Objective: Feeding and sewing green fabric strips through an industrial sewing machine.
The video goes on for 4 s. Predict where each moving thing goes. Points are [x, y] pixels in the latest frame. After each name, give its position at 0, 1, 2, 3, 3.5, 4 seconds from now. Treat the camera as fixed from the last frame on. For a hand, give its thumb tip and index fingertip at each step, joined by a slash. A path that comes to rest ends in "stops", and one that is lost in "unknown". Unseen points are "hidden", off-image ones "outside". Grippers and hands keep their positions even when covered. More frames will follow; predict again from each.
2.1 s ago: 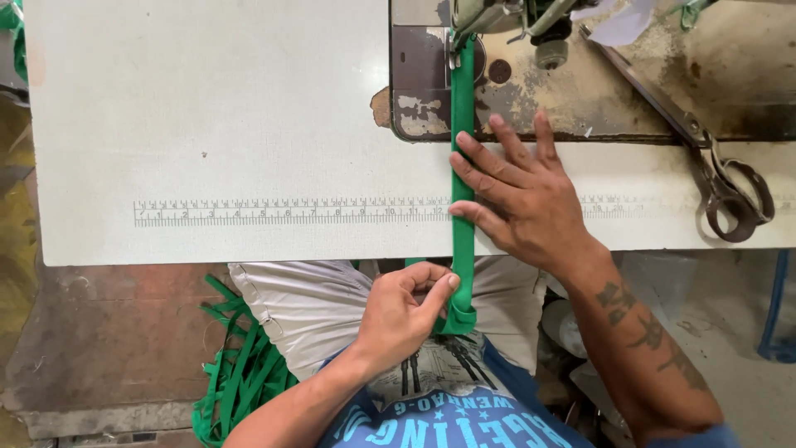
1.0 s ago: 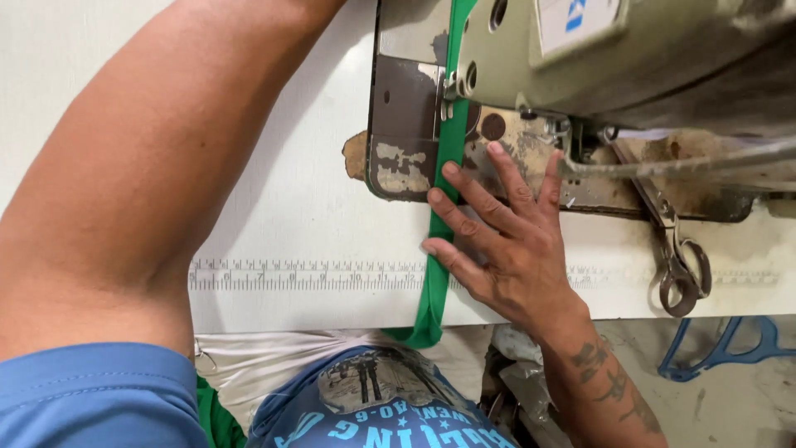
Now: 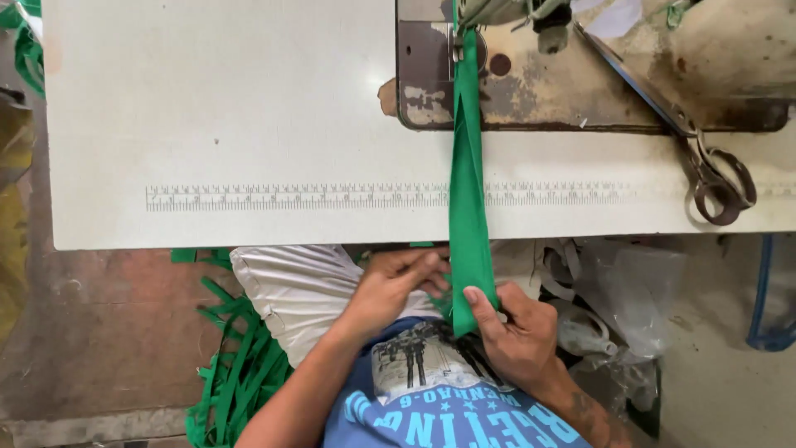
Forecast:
left hand: [434, 261]/[449, 263] [472, 259]/[474, 266] [464, 280]/[449, 281] [445, 254]/[441, 239] [446, 261]/[441, 250] [470, 324]/[460, 311]

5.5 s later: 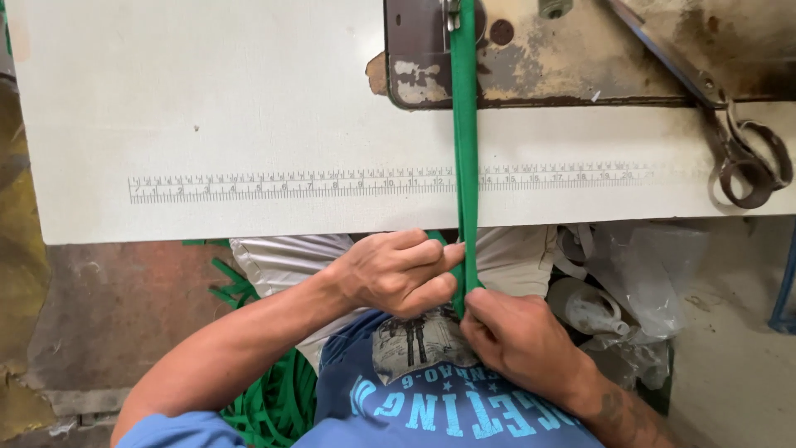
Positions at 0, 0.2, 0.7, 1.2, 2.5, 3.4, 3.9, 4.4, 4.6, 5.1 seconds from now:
long green fabric strip: [466, 174] [466, 167] [464, 177] [460, 161] [460, 134] [461, 92] [450, 76] [463, 153] [460, 180] [460, 185]
left hand: [448, 272]/[426, 281] [446, 264]/[427, 275] [455, 206]/[479, 154] [450, 206]/[474, 154] [435, 158]/[442, 146] outside [373, 91]/[377, 81] [435, 240]/[444, 250] [443, 242]/[448, 256] [456, 237]/[459, 246]
right hand: [467, 315]/[488, 330] [460, 309]/[470, 310] [460, 311]/[473, 308] [500, 194]/[507, 173] [452, 179]/[451, 118] [456, 129]/[449, 71] unknown

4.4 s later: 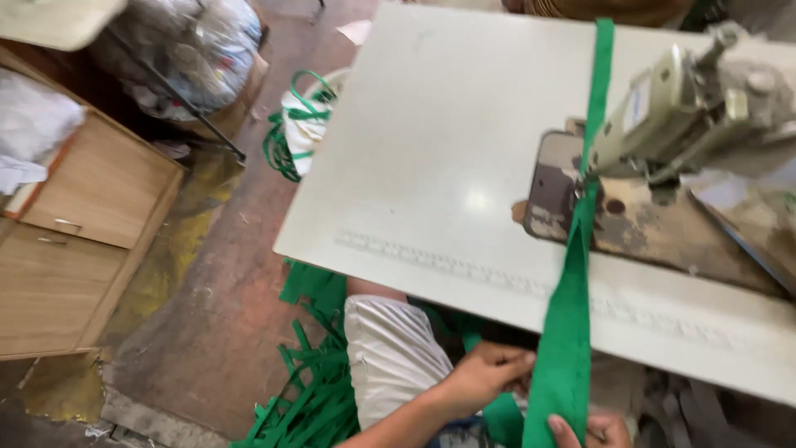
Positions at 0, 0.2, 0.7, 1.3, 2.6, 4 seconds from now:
long green fabric strip: [572, 292] [565, 314] [567, 316] [572, 304] [585, 275] [586, 271]
left hand: [532, 358]/[537, 372] [541, 362]/[542, 377] [558, 358]/[557, 369] [552, 370]/[561, 363] [559, 292]/[587, 260] [565, 287]/[598, 256]

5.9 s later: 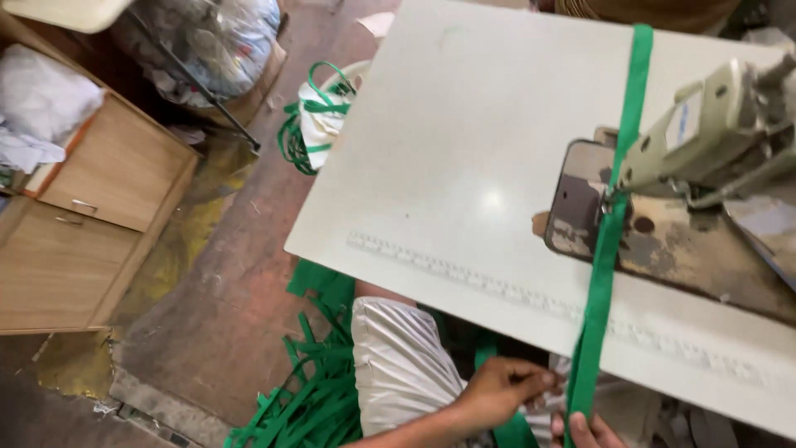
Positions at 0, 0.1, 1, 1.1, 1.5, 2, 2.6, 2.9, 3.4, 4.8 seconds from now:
long green fabric strip: [602, 280] [590, 305] [592, 332] [591, 332] [588, 332] [590, 321] [591, 316] [606, 311] [605, 285] [605, 284]
left hand: [555, 378]/[560, 380] [561, 377]/[559, 391] [563, 371]/[577, 389] [567, 375]/[578, 383] [576, 385]/[571, 392] [572, 388]/[577, 397] [566, 391]/[571, 392] [589, 389]/[583, 402] [597, 288]/[631, 267] [587, 281]/[612, 252]
right hand: [577, 413]/[560, 412] [554, 425]/[563, 406] [580, 431]/[585, 439] [572, 432]/[584, 440] [571, 444]/[580, 443] [552, 439]/[557, 441] [555, 437]/outside [626, 339]/[656, 315] [598, 337]/[579, 320] [573, 402]/[581, 392]

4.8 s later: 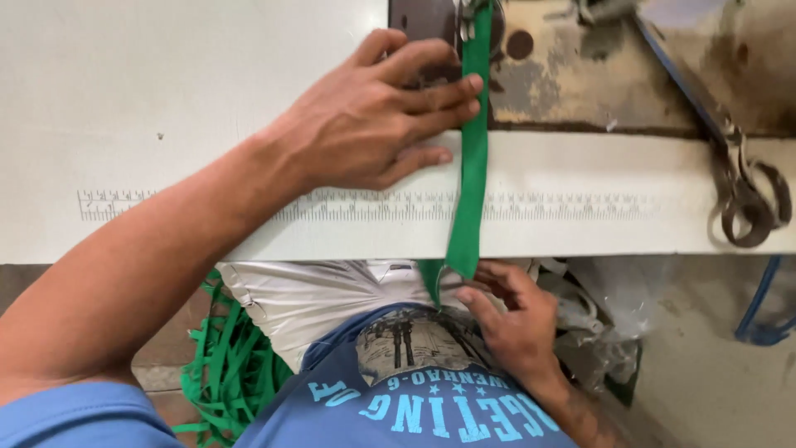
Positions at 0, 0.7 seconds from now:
long green fabric strip: [474, 156] [464, 200]
left hand: [452, 159]/[478, 102] [472, 336]/[463, 326]
right hand: [463, 288]/[471, 268] [495, 285]/[541, 253]

